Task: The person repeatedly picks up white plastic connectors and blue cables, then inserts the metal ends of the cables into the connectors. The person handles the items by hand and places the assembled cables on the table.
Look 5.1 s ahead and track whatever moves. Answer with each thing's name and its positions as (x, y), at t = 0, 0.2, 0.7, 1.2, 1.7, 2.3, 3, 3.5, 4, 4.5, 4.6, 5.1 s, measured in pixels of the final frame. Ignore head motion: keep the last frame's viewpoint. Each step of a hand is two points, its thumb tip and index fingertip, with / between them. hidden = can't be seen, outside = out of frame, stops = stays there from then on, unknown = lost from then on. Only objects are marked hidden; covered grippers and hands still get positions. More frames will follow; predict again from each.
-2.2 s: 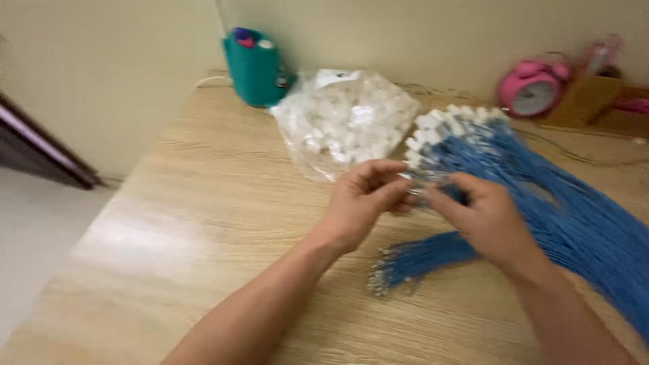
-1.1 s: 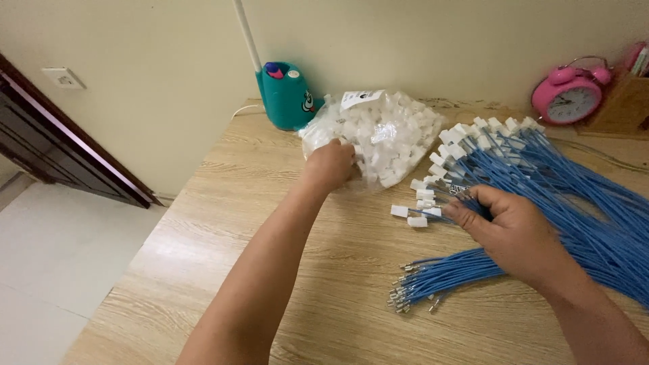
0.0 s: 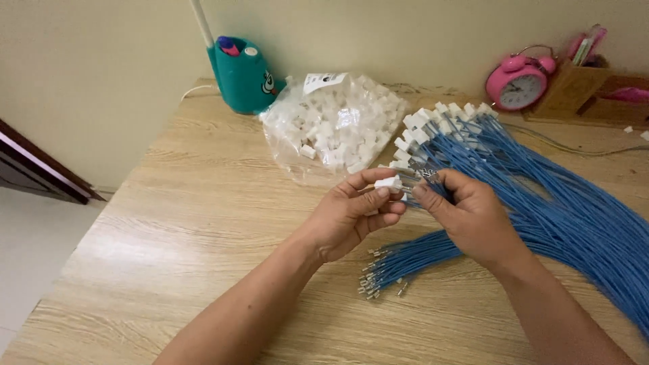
bunch of blue cables: (438, 188) (434, 189) (445, 187) (440, 191) (442, 197) (444, 188) (442, 196) (442, 202) (435, 201) (428, 206) (427, 199) (415, 165)
white plastic connector: (387, 185) (389, 184) (387, 190) (384, 185) (387, 191) (381, 184) (387, 189) (389, 192) (386, 191) (388, 195) (389, 189) (375, 176)
left hand: (386, 190)/(392, 174) (377, 182)/(390, 172) (384, 199)/(389, 177) (377, 193)/(385, 175) (379, 199)/(388, 182) (373, 188)/(383, 175) (379, 196)/(388, 179) (381, 199)/(388, 180) (382, 196)/(387, 179) (385, 198)/(394, 183) (388, 191)/(397, 178) (360, 183)/(364, 154)
right hand: (425, 188)/(424, 198) (417, 191)/(415, 201) (421, 191)/(420, 197) (422, 196)/(421, 201) (414, 198)/(417, 203) (422, 190)/(428, 211) (423, 196)/(434, 223) (414, 201)/(426, 216) (411, 203)/(416, 203) (405, 205)/(404, 202) (409, 199)/(407, 200) (401, 169)/(406, 162)

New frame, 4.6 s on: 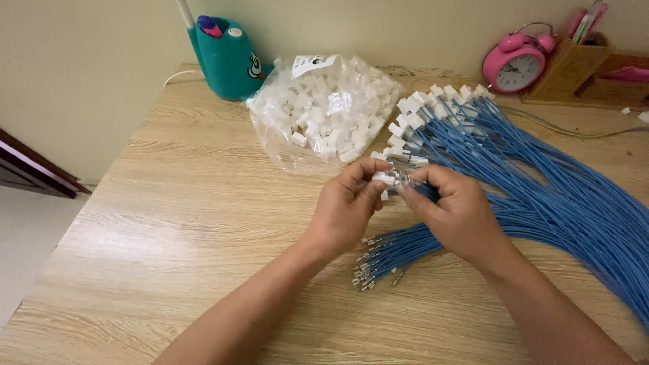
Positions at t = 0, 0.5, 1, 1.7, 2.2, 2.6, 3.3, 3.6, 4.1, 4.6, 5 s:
bunch of blue cables: (424, 189) (411, 152) (409, 173) (419, 167) (429, 161) (429, 161) (433, 161) (434, 163) (437, 166) (438, 171) (433, 174)
white plastic connector: (384, 178) (369, 166) hidden hidden hidden hidden hidden hidden hidden hidden hidden
white plastic connector: hidden hidden hidden hidden (366, 172) (372, 168) (376, 169) stops
left hand: (383, 181)/(392, 167) (354, 173)/(357, 143) (376, 167)/(378, 163) (381, 167)/(382, 169) (365, 174)/(363, 145) (366, 160)/(372, 150) (386, 183)/(375, 143) (384, 183)/(375, 143) (377, 180)/(379, 149) (382, 183)/(382, 154) (384, 182)/(379, 158)
right hand: (405, 189)/(403, 190) (396, 157)/(401, 150) (390, 185)/(403, 192) (398, 175)/(403, 181) (409, 159)/(410, 177) (408, 164)/(409, 174) (417, 171)/(417, 179) (416, 175)/(416, 180) (418, 179)/(418, 184) (414, 181)/(414, 185) (410, 181)/(413, 186)

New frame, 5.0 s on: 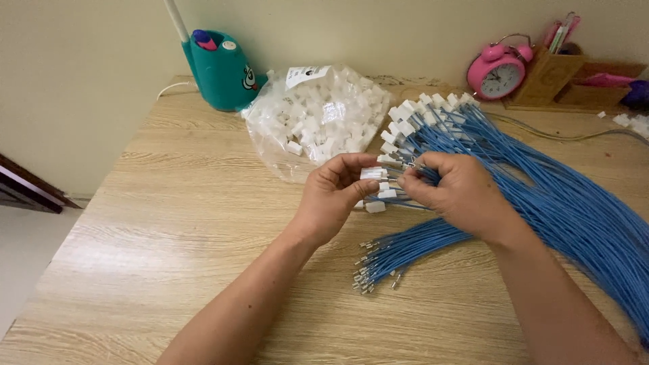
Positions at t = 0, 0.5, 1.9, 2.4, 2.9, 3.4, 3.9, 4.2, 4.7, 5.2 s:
bunch of blue cables: (426, 174) (417, 177) (424, 152) (431, 153) (419, 163) (420, 169) (428, 168) (431, 166) (429, 172) (434, 170)
white plastic connector: hidden hidden hidden (366, 146) hidden hidden hidden (379, 172) (372, 161) (375, 162)
left hand: (379, 183)/(374, 161) (385, 186)/(377, 160) (295, 158)/(294, 148) (363, 146)/(369, 130) (378, 156)/(380, 159) (385, 165)/(391, 164) (384, 161)/(385, 169) (373, 155)/(386, 155) (365, 160)/(373, 147) (364, 159)/(366, 152)
right hand: (404, 182)/(407, 187) (397, 183)/(401, 190) (413, 151)/(414, 154) (421, 156)/(425, 167) (411, 171)/(412, 178) (407, 178)/(413, 187) (404, 177)/(410, 179) (409, 172)/(415, 178) (409, 180)/(411, 184) (412, 176)/(414, 178)

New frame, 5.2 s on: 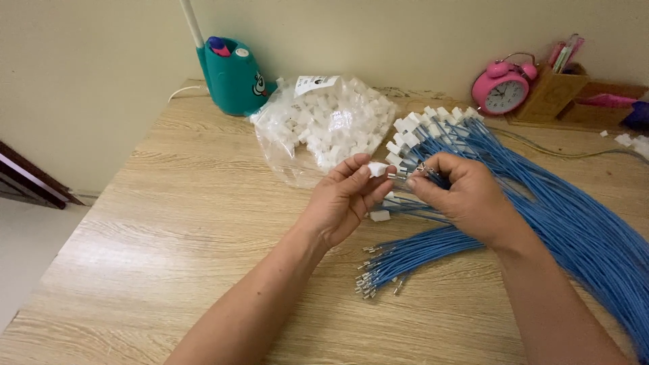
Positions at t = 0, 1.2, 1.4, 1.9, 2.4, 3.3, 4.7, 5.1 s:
bunch of blue cables: (435, 178) (435, 182) (435, 183) (431, 186) (429, 183) (415, 172) stops
white plastic connector: (377, 169) (380, 172) (382, 173) (387, 179) (382, 174) hidden hidden hidden
left hand: (367, 166)/(369, 158) (379, 178)/(380, 156) (381, 179)/(383, 157) (384, 186)/(388, 166) (381, 178)/(385, 160) (320, 163)/(322, 150) (331, 166)/(328, 144) (284, 118)/(292, 134)
right hand: (413, 183)/(415, 186) (412, 185)/(414, 185) (410, 185)/(412, 187) (406, 188)/(410, 190) (403, 182)/(407, 190) (400, 167)/(393, 165) stops

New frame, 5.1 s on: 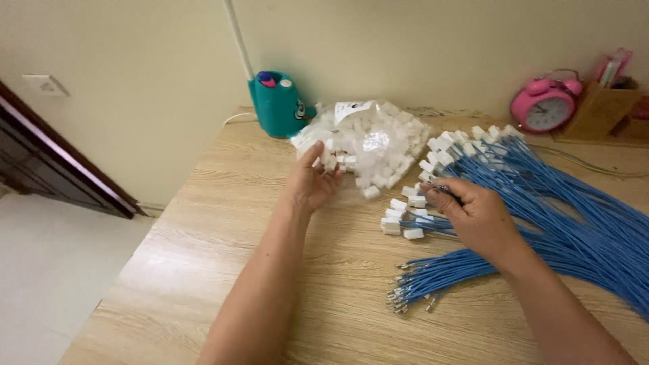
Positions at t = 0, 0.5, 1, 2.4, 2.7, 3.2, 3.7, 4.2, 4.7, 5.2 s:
bunch of blue cables: (449, 194) (453, 191) (455, 194) (473, 193) (469, 194) (480, 192) (477, 197) (477, 199) (472, 202) (469, 202)
white plastic connector: (328, 161) (319, 164) (403, 179) (409, 196) (409, 196) (407, 190) (413, 185) (424, 191) stops
white plastic connector: hidden (328, 177) (401, 206) hidden hidden (406, 207) (404, 206) (404, 202) stops
left hand: (322, 141)/(329, 155) (315, 149)/(323, 155) (417, 176)/(417, 170) (423, 188)/(428, 195) (425, 189)/(429, 196) (400, 175)/(414, 182) (405, 176)/(420, 175) (416, 190)/(422, 181) (423, 197)/(425, 184) (424, 199)/(425, 185)
right hand: (430, 190)/(424, 183) (440, 194)/(430, 184) (446, 196)/(443, 200) (450, 192)/(450, 196) (448, 193)/(449, 194) (454, 191)/(458, 198) (451, 198)/(453, 201) (450, 201)/(452, 204) (448, 199)/(453, 209) (446, 203)/(448, 211)

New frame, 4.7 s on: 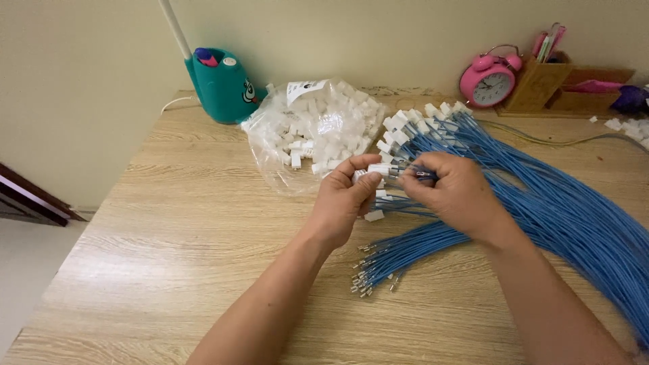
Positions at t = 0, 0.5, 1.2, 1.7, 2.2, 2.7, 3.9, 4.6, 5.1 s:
bunch of blue cables: (425, 175) (422, 175) (417, 171) (407, 165) (403, 162) (418, 167) (423, 173) (421, 177) (409, 183)
white plastic connector: (360, 176) (360, 177) hidden hidden hidden (358, 163) (367, 166) (374, 168) (379, 172)
white plastic connector: hidden hidden hidden hidden hidden (348, 185) (347, 195) (352, 199) hidden
left hand: (378, 174)/(379, 161) (379, 176)/(380, 162) (351, 164)/(361, 159) (363, 156)/(368, 148) (371, 164)/(377, 159) (348, 157)/(363, 148) (360, 156)/(362, 160) (364, 157)/(361, 169) (369, 162)/(364, 174)
right hand: (402, 174)/(407, 183) (400, 178)/(402, 186) (399, 167)/(399, 179) (398, 170)/(394, 168) (398, 167)/(397, 173) (400, 169)/(402, 173) (400, 175)/(399, 171) (394, 174)/(399, 176) (390, 181)/(395, 180)

